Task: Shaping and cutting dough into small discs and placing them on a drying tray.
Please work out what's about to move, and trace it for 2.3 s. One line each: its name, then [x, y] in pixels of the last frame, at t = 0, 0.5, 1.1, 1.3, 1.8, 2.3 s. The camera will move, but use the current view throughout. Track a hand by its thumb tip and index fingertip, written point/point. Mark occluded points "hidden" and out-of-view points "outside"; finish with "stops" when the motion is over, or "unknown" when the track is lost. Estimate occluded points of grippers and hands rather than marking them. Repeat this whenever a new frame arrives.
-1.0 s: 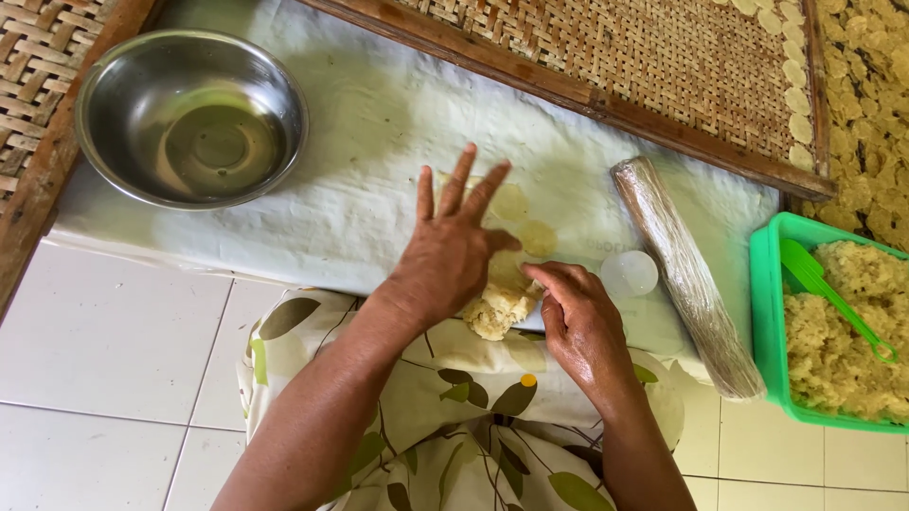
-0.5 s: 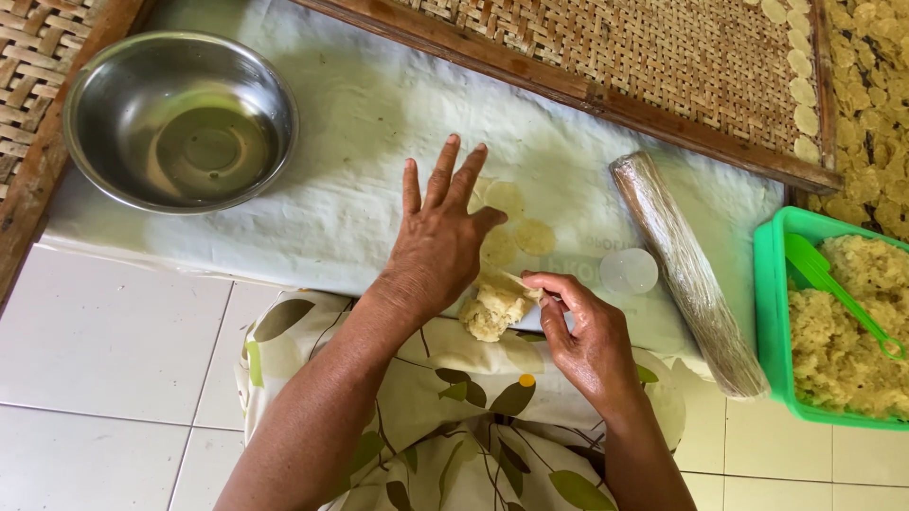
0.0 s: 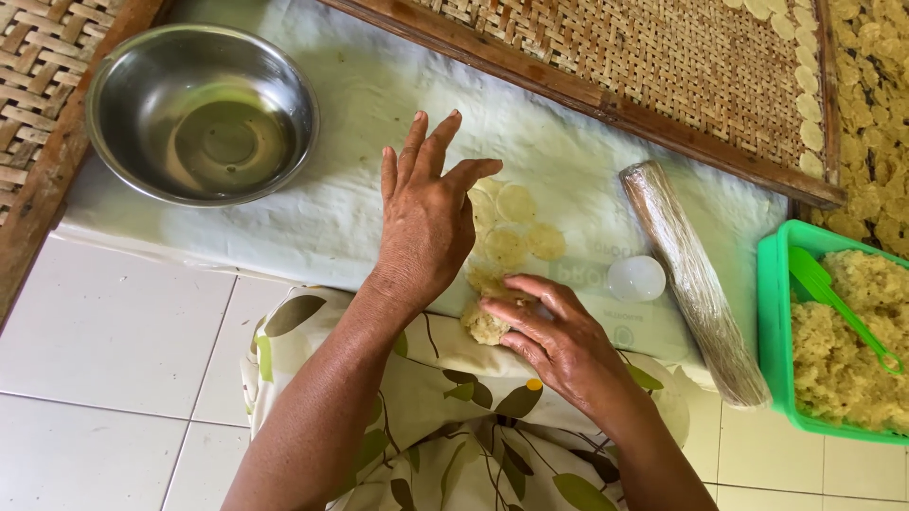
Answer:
lump of pale dough scraps: [493, 315] [514, 251] [579, 167] stops
left hand: [451, 201]/[492, 165] [422, 173]/[463, 135] [450, 188]/[503, 157] [457, 199]/[513, 177] [454, 188]/[491, 172] [443, 201]/[489, 184]
right hand: [500, 341]/[490, 301] [542, 257]/[534, 231] [639, 182]/[626, 142] [635, 180]/[631, 147] [639, 189]/[640, 155] [632, 193]/[634, 156]

